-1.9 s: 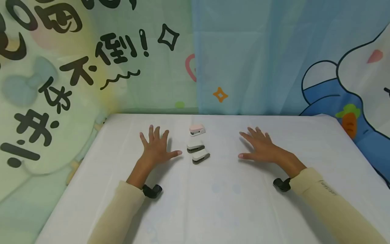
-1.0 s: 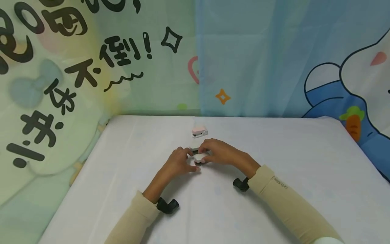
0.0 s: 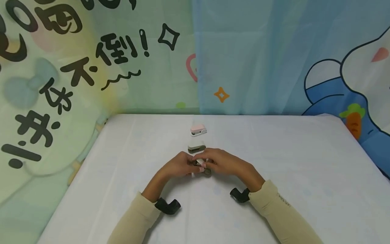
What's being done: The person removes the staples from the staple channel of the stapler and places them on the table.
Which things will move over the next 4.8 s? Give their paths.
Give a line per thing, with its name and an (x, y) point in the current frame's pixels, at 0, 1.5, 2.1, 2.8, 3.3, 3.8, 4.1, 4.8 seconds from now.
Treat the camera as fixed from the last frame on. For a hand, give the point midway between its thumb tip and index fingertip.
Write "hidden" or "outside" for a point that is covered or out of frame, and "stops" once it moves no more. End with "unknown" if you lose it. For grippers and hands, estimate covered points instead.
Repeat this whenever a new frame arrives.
small strip of staples: hidden hidden hidden hidden (206, 154) (214, 130) (216, 131) (222, 132)
right hand: (206, 160) (222, 162) (209, 164) (208, 165) (215, 153) (221, 130) (224, 129) (233, 132)

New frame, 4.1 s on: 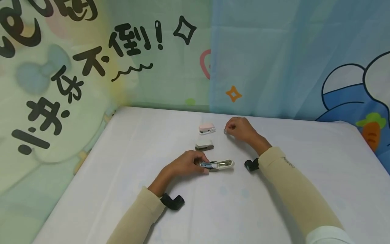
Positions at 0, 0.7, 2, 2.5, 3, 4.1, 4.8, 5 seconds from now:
white and olive stapler: (216, 165) (217, 166) (250, 139) (258, 140) (269, 140) stops
left hand: (216, 167) (216, 166) (249, 139) (253, 141) (263, 143) (225, 138) (211, 146) (213, 146)
right hand: (234, 130) (243, 133) (260, 139) (268, 138) (279, 137) (232, 130) (213, 144) (216, 144)

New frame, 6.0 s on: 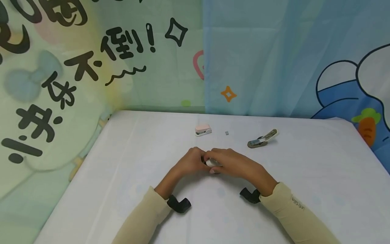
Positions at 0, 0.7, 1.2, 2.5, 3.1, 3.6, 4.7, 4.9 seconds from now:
white and olive stapler: (212, 163) (216, 167) (211, 168) (211, 166) (216, 169) (218, 165) stops
small strip of staples: hidden hidden hidden (206, 165) (210, 159) (224, 136) (228, 139) (228, 139)
right hand: (215, 165) (232, 166) (219, 167) (216, 166) (220, 158) (231, 136) (236, 139) (232, 148)

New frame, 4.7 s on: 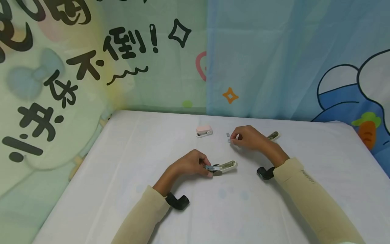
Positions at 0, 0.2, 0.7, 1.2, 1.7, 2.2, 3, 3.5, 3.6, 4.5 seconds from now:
white and olive stapler: (221, 168) (221, 169) (227, 165) (238, 156) (256, 157) (268, 152) stops
left hand: (217, 170) (218, 170) (224, 166) (236, 158) (251, 160) (262, 157) (250, 144) (215, 124) (212, 126) (212, 134)
right hand: (237, 140) (233, 150) (242, 162) (253, 156) (269, 154) (281, 151) (266, 136) (229, 125) (224, 124) (212, 132)

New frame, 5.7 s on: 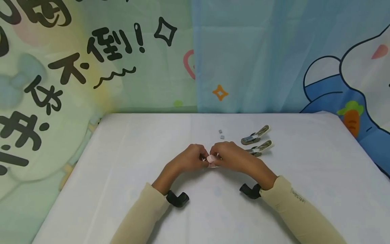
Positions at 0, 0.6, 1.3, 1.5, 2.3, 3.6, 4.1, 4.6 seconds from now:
small strip of staples: hidden hidden hidden hidden hidden (208, 155) (217, 145) (224, 148)
left hand: (217, 161) (214, 162) (213, 160) (213, 158) (215, 160) (213, 160) (205, 161) (205, 162)
right hand: (218, 159) (222, 156) (228, 157) (220, 152) (216, 159) (217, 153) (225, 144) (233, 147)

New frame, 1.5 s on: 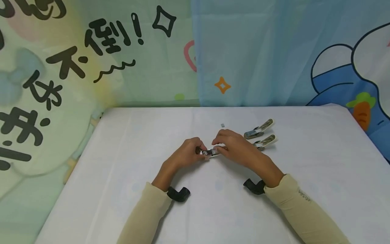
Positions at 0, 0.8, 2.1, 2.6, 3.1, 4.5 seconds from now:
pink stapler: (212, 153) (208, 154) (211, 155) (212, 155) (212, 156) (232, 160)
small strip of staples: hidden hidden (209, 150) (219, 140) (226, 143) (226, 143)
left hand: (214, 154) (216, 155) (214, 155) (207, 157) (207, 157) (229, 163)
right hand: (222, 147) (217, 155) (218, 149) (227, 139) (235, 142) (251, 154)

